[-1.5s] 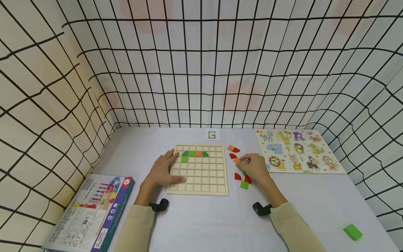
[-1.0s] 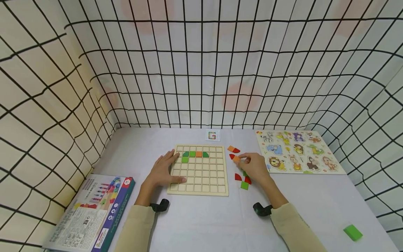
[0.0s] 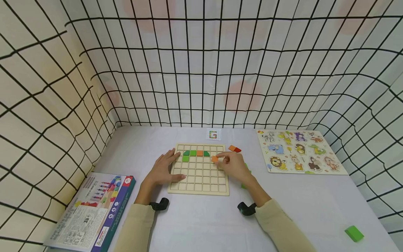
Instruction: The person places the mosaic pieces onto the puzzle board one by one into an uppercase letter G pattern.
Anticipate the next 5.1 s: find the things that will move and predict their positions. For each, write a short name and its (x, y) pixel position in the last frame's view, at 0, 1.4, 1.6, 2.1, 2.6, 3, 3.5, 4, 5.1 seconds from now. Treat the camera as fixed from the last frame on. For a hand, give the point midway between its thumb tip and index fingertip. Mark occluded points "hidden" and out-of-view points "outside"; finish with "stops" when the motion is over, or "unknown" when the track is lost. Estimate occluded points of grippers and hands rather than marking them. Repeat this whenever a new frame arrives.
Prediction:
orange square tile: (215, 160) (184, 164) stops
right hand: (218, 160) (188, 164) (188, 164) (189, 164) (195, 162) (212, 159) (235, 161) (246, 168) (253, 174)

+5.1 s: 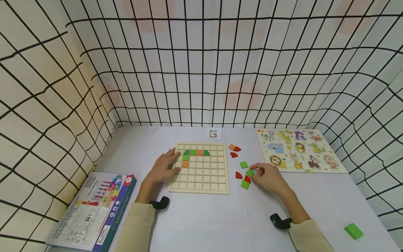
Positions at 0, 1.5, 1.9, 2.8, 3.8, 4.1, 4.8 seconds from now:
green square tile: (250, 173) (221, 165) (205, 168) (186, 170) stops
right hand: (253, 172) (224, 166) (208, 169) (190, 170) (188, 170) (189, 169) (202, 167)

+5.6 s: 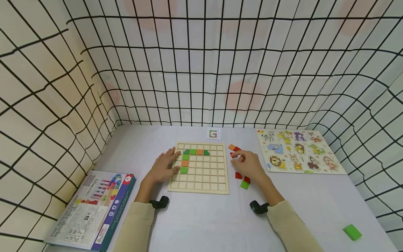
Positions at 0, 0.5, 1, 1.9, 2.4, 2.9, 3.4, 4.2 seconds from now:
red quarter-circle tile: (232, 155) (232, 155) (234, 157) (232, 157) (224, 160) (213, 163) (198, 169) (184, 177)
right hand: (234, 158) (235, 156) (238, 157) (235, 158) (227, 162) (216, 165) (201, 170) (187, 177)

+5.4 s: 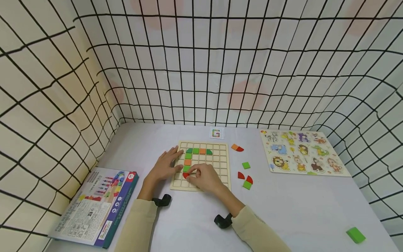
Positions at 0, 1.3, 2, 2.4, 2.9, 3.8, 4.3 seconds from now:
green square tile: (246, 165) (247, 165) (246, 166) (246, 165) (237, 164) (211, 168) (200, 173)
right hand: (191, 175) (245, 166) (249, 167) (248, 167) (240, 166) (214, 170) (202, 174)

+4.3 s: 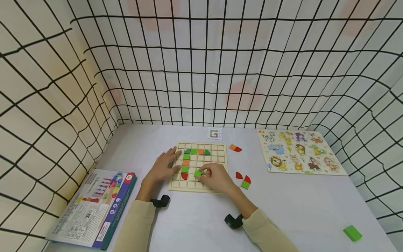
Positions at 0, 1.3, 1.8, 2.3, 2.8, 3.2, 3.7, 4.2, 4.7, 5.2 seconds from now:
orange square tile: (232, 147) (232, 147) (232, 147) (232, 147) (232, 147) (232, 147) (232, 148) (231, 152) (229, 156) (218, 164)
right hand: (200, 174) (195, 177) (206, 174) (224, 168) (234, 155) (236, 149) (236, 149) (234, 152) (232, 157) (222, 164)

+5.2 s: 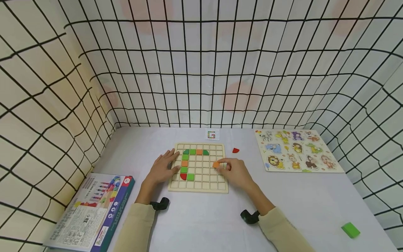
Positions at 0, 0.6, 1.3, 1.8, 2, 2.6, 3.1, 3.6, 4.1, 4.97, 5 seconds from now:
orange square tile: (216, 165) (204, 171) (199, 174) stops
red quarter-circle tile: (236, 150) (236, 150) (236, 150) (236, 150) (236, 150) (235, 150) (235, 150) (235, 151) (232, 154) (215, 168) (215, 168)
right hand: (219, 165) (207, 172) (202, 174) (203, 174) (206, 171) (230, 155) (237, 150) (237, 152) (234, 154) (217, 170) (216, 170)

